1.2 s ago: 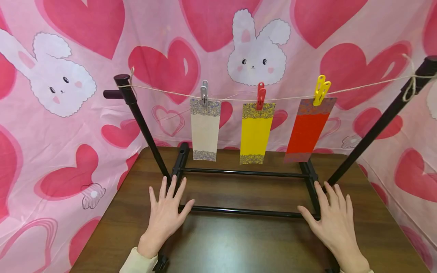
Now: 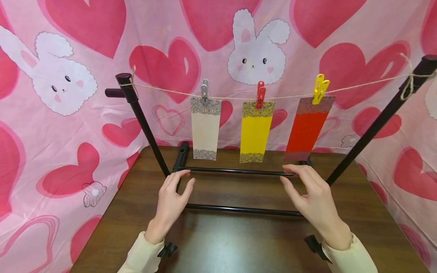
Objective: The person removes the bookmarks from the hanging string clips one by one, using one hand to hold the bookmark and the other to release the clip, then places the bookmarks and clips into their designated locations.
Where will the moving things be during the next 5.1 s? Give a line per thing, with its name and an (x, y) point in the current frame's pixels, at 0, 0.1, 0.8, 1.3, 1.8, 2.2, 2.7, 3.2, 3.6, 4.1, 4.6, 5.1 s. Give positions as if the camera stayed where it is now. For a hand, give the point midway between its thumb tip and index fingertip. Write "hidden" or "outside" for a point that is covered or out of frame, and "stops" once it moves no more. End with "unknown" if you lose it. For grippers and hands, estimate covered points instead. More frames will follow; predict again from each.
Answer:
left hand: (191, 178) (192, 176) (194, 157) (196, 146) (195, 143) (196, 142) (197, 143) (197, 144) (197, 144) (196, 145) stops
right hand: (284, 176) (279, 173) (253, 148) (230, 120) (211, 96) (206, 89) (200, 86) (201, 87) (202, 88) (202, 84) (202, 80) (203, 79)

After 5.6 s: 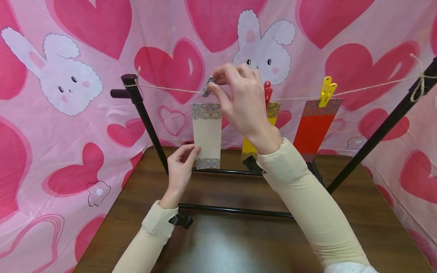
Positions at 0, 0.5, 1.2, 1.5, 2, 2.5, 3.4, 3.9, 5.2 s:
cream bookmark with patterned ends: (207, 137) (206, 139) (206, 142) (205, 145) (205, 150) (207, 155) (209, 164) (207, 170) (202, 182)
gray clothespin: (208, 87) (212, 85) (221, 88) (224, 93) (234, 107) (244, 121) (262, 144) (274, 155) (306, 177)
left hand: (198, 147) (197, 149) (197, 153) (196, 156) (196, 162) (196, 166) (199, 175) (196, 181) (192, 192)
right hand: (209, 81) (212, 79) (222, 85) (225, 91) (236, 103) (247, 119) (270, 145) (282, 157) (318, 180)

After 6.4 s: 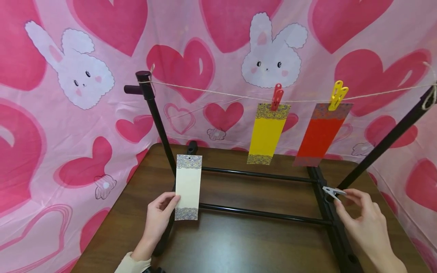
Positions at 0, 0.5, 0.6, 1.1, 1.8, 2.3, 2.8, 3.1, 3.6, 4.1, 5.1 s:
cream bookmark with patterned ends: (188, 188) (181, 190) (179, 190) (170, 191) (156, 191) (149, 191) (146, 189) (145, 188) (148, 191) (151, 195) (149, 202)
gray clothespin: (333, 193) (340, 197) (342, 198) (349, 202) (355, 206) (360, 207) (364, 209) (366, 210) (368, 210) (370, 211) (372, 219)
left hand: (179, 198) (171, 200) (170, 200) (161, 200) (148, 201) (140, 200) (137, 198) (135, 196) (138, 198) (140, 202) (136, 207)
right hand: (346, 200) (352, 206) (355, 206) (362, 210) (367, 212) (375, 214) (377, 213) (379, 215) (384, 216) (385, 218) (385, 227)

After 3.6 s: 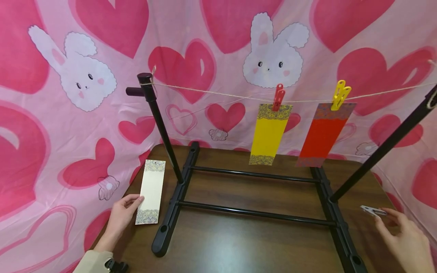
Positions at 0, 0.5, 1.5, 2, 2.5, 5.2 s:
cream bookmark with patterned ends: (151, 192) (153, 195) (152, 202) stops
gray clothespin: (373, 211) (374, 212) (377, 220) (377, 221) (377, 222) (372, 231)
left hand: (140, 199) (143, 202) (139, 208) (138, 209) (140, 208) (148, 194)
right hand: (389, 217) (389, 219) (390, 227) (392, 229) (391, 227) (391, 238)

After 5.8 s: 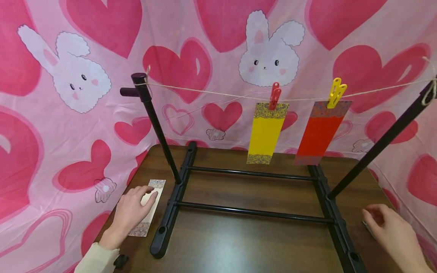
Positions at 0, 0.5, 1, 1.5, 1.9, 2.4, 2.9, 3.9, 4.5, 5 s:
left hand: (152, 194) (166, 190) (177, 189) (188, 186) (195, 185) (203, 182) (212, 177) (230, 166) (241, 153) (249, 147)
right hand: (371, 213) (359, 207) (350, 204) (340, 197) (337, 192) (327, 184) (320, 172) (316, 153) (304, 132) (292, 111)

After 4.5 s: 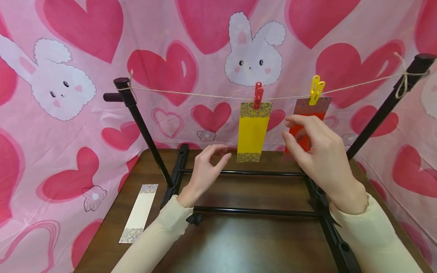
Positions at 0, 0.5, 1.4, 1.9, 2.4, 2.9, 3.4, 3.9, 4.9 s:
yellow bookmark with patterned ends: (253, 133) (253, 133) (252, 135) (251, 136) (250, 136) (251, 135) (251, 135) (250, 136) (246, 140)
red clothespin: (258, 96) (258, 96) (258, 96) (258, 98) (258, 98) (259, 96) (259, 92) (260, 89) (269, 93)
left hand: (230, 153) (237, 146) (242, 143) (241, 144) (239, 144) (240, 144) (240, 144) (239, 145) (235, 150)
right hand: (287, 130) (274, 110) (259, 84) (257, 86) (259, 89) (262, 87) (263, 83) (264, 81) (277, 88)

